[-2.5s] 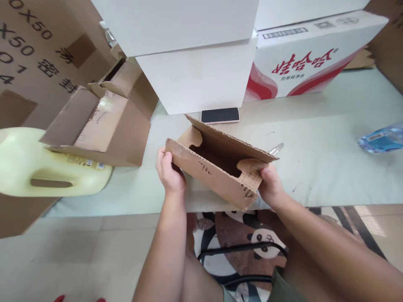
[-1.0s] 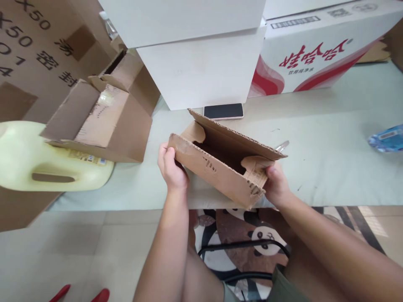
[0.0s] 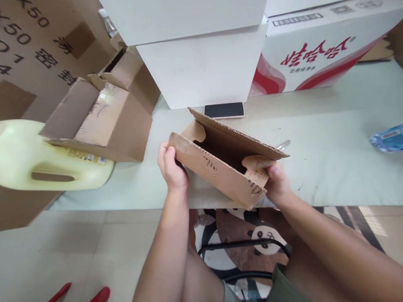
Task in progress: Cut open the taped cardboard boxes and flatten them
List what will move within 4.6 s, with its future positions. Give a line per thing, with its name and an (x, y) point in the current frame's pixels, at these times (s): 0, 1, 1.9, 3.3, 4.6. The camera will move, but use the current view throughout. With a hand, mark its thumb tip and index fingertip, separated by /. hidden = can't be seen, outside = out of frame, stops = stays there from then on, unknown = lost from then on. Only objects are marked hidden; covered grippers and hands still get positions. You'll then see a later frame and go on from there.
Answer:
right hand: (270, 165)/(248, 156) (270, 166)/(246, 160) (269, 166)/(248, 161) (271, 166)/(249, 162) (268, 167)/(253, 168)

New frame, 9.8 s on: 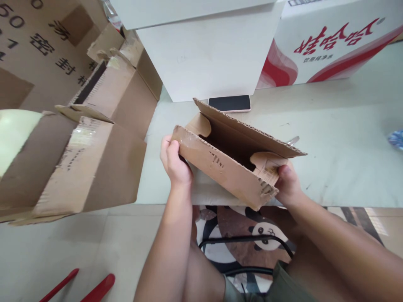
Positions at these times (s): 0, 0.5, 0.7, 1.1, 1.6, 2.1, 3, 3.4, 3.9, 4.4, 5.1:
small brown cardboard box: (230, 157) (230, 157) (231, 156) (232, 156) (232, 156) (231, 154) (231, 156) (230, 155) (230, 155) (198, 125) (207, 106)
left hand: (173, 139)/(178, 148) (173, 139)/(178, 148) (173, 139)/(178, 148) (172, 137)/(179, 149) (171, 137)/(179, 148) (171, 136)/(180, 147) (173, 137)/(179, 147) (174, 138)/(179, 148) (173, 137)/(179, 145) (145, 133)/(161, 130) (174, 130)/(175, 130)
right hand: (282, 165)/(260, 164) (281, 166)/(259, 163) (281, 165)/(258, 164) (280, 166)/(261, 164) (281, 165)/(262, 166) (281, 166)/(256, 159) (281, 166)/(259, 166) (281, 166)/(256, 167) (281, 164)/(257, 162) (265, 157)/(249, 152) (250, 171)/(239, 154)

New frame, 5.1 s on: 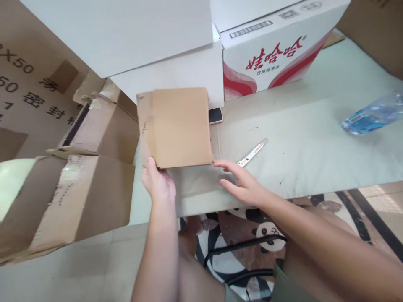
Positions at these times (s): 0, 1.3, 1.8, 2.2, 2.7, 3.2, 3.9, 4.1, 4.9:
small brown cardboard box: (177, 128) (190, 148) (183, 145) (184, 149) (185, 150) stops
silver utility knife: (252, 154) (252, 154) (248, 150) (250, 149) (232, 155) stops
left hand: (149, 156)/(152, 154) (154, 163)/(161, 160) (146, 168)/(151, 162) (148, 167)/(153, 161) (149, 164)/(156, 157) (148, 165)/(155, 158) (150, 165)/(156, 161) stops
right hand: (222, 179)/(211, 165) (225, 170)/(221, 167) (239, 168)/(226, 166) (236, 160)/(236, 164) (238, 164)/(234, 153) (238, 162)/(233, 161) (237, 164)/(232, 164) stops

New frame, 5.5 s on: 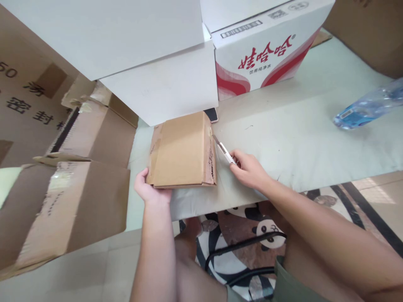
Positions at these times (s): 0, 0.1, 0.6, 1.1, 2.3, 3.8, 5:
small brown cardboard box: (184, 151) (184, 151) (184, 151) (184, 151) (185, 152) hidden (174, 155)
right hand: (232, 165)/(229, 165) (232, 165)/(229, 165) (231, 166)/(229, 166) (229, 168)/(229, 167) (223, 172)/(218, 165) (240, 153)/(231, 149) (234, 158)/(228, 157)

